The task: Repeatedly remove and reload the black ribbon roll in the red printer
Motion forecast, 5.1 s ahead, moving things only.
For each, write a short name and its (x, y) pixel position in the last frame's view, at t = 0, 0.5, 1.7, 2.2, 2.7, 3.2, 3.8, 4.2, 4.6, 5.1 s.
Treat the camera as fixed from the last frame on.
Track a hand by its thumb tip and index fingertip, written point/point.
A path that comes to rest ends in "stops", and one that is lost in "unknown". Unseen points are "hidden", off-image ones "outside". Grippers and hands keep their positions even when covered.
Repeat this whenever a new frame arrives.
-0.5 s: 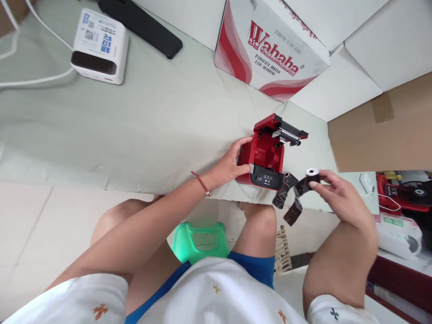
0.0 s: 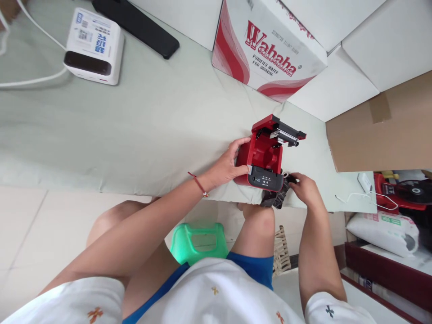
black ribbon roll with white core: (269, 198) (269, 198) (269, 198) (269, 198) (269, 198) (269, 198) (269, 198) (269, 198) (269, 198) (267, 178)
black ribbon roll with white core: (289, 181) (296, 188) (260, 159) (260, 159) (260, 159) (260, 159) (260, 159) (263, 157) (297, 184) (282, 201)
left hand: (251, 170)/(253, 140) (250, 170)/(252, 142) (258, 197)/(271, 187) (258, 190)/(266, 191) (256, 190)/(266, 193) (254, 168)/(249, 132) (255, 170)/(252, 137) (253, 170)/(254, 140) stops
right hand: (286, 177)/(290, 175) (297, 195)/(288, 183) (272, 198)/(262, 192) (284, 146)/(285, 128) (276, 173)/(267, 169) (272, 189)/(262, 174) (276, 164)/(267, 158) (265, 163)/(260, 153) (297, 185)/(297, 180) unknown

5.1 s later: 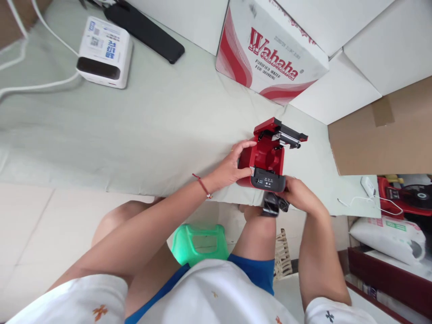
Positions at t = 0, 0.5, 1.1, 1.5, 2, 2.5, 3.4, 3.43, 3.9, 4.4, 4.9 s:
black ribbon roll with white core: (268, 181) (267, 162) (263, 160) (263, 160) hidden hidden (264, 158) (263, 158) (305, 180) (268, 203) (268, 203)
black ribbon roll with white core: (283, 204) (283, 204) (283, 204) (283, 204) (283, 204) (283, 204) (283, 204) (283, 204) (283, 204) (294, 184) (309, 201)
left hand: (252, 171)/(256, 145) (251, 170)/(255, 143) (251, 170)/(254, 143) (250, 166)/(252, 141) (252, 164)/(251, 139) (252, 171)/(251, 135) (253, 171)/(255, 140) stops

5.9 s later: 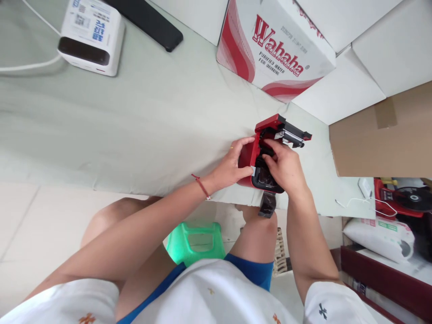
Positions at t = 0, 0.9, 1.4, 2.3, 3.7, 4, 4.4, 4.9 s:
black ribbon roll with white core: (267, 204) (267, 204) (267, 204) (267, 204) (267, 204) (267, 204) (272, 203) (279, 167)
black ribbon roll with white core: (267, 155) (266, 169) hidden hidden (330, 181) (303, 192) (291, 207) (291, 207)
left hand: (250, 170)/(256, 140) (251, 171)/(258, 135) (248, 171)/(263, 152) (254, 170)/(257, 132) (254, 169)/(256, 142) (253, 169)/(255, 142) (254, 169)/(255, 143) (253, 170)/(255, 146)
right hand: (266, 157)/(261, 142) (287, 159)/(282, 144) (282, 171)/(267, 164) (271, 205)/(260, 187) (312, 180)/(316, 170) (297, 186)/(301, 185) (276, 190)/(271, 184) (280, 172)/(273, 159)

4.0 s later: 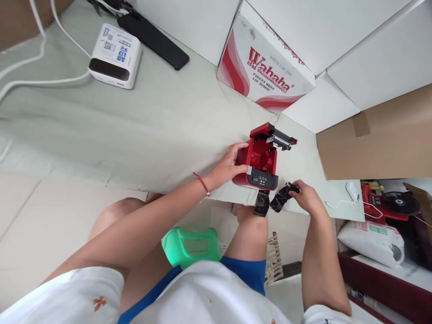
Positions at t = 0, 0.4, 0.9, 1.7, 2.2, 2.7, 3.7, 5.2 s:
black ribbon roll with white core: (262, 202) (265, 202) (270, 166) (258, 162) (264, 199) stops
black ribbon roll with white core: (292, 189) (280, 199) (280, 199) (280, 199) (280, 199) (280, 199) (280, 199) (287, 198)
left hand: (248, 169)/(250, 146) (249, 169)/(250, 147) (248, 170)/(250, 149) (248, 170)/(249, 149) (248, 165)/(251, 144) (251, 165)/(257, 164) (248, 170)/(251, 142) (247, 170)/(254, 146)
right hand: (289, 188)/(293, 186) (270, 190)/(265, 186) (271, 171)/(266, 161) (265, 160)/(259, 150) (278, 159)/(275, 149) (274, 175)/(265, 166) (268, 161)/(262, 154) (286, 203)/(282, 197)

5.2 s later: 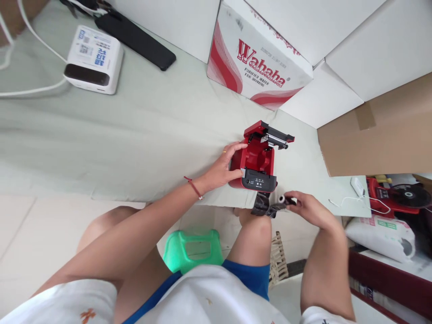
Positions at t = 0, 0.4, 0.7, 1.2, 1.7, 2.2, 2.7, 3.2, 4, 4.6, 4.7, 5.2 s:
black ribbon roll with white core: (286, 200) (275, 180) (257, 155) (253, 162) (253, 162) (253, 162) (253, 162) (253, 162) (253, 162) (256, 161) (266, 163) (288, 184)
left hand: (242, 173)/(248, 147) (241, 172)/(248, 147) (241, 173)/(248, 147) (245, 186)/(254, 170) (250, 194)/(263, 195) (252, 194)/(260, 194) (238, 178)/(252, 165) (234, 168)/(258, 153) (244, 170)/(245, 135) (242, 171)/(247, 139) (242, 171)/(246, 140) (240, 170)/(246, 143)
right hand: (286, 204)/(281, 198) (275, 185)/(271, 174) (260, 161)/(255, 148) (260, 197)/(251, 187) (279, 150)/(289, 126) (271, 175)/(263, 170) (270, 172)/(263, 170) (272, 173)/(263, 166) (268, 188)/(259, 178) (258, 165)/(255, 157) (268, 170)/(266, 162) (289, 183)/(288, 177)

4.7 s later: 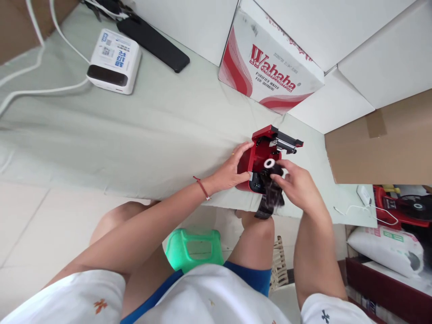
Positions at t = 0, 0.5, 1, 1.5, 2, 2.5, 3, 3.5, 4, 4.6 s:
black ribbon roll with white core: (264, 210) (264, 210) (283, 220) (264, 164) (261, 163) (261, 165) (261, 165) (261, 165) (261, 165) (304, 173)
black ribbon roll with white core: (273, 167) (294, 189) (288, 208) stops
left hand: (249, 174)/(255, 144) (247, 173)/(254, 147) (248, 174)/(256, 152) (248, 175)/(256, 153) (248, 175)/(256, 153) (248, 172)/(256, 142) (251, 165)/(261, 167) (252, 175)/(257, 137) (254, 174)/(250, 141) (251, 172)/(245, 145)
right hand: (275, 175)/(273, 167) (295, 189)/(294, 182) (284, 218)/(275, 213) (268, 166)/(262, 155) (261, 164)/(254, 153) (281, 157)/(286, 140) (280, 182)/(269, 170) (287, 183)/(281, 173) (275, 168)/(269, 162) (295, 177)/(295, 170)

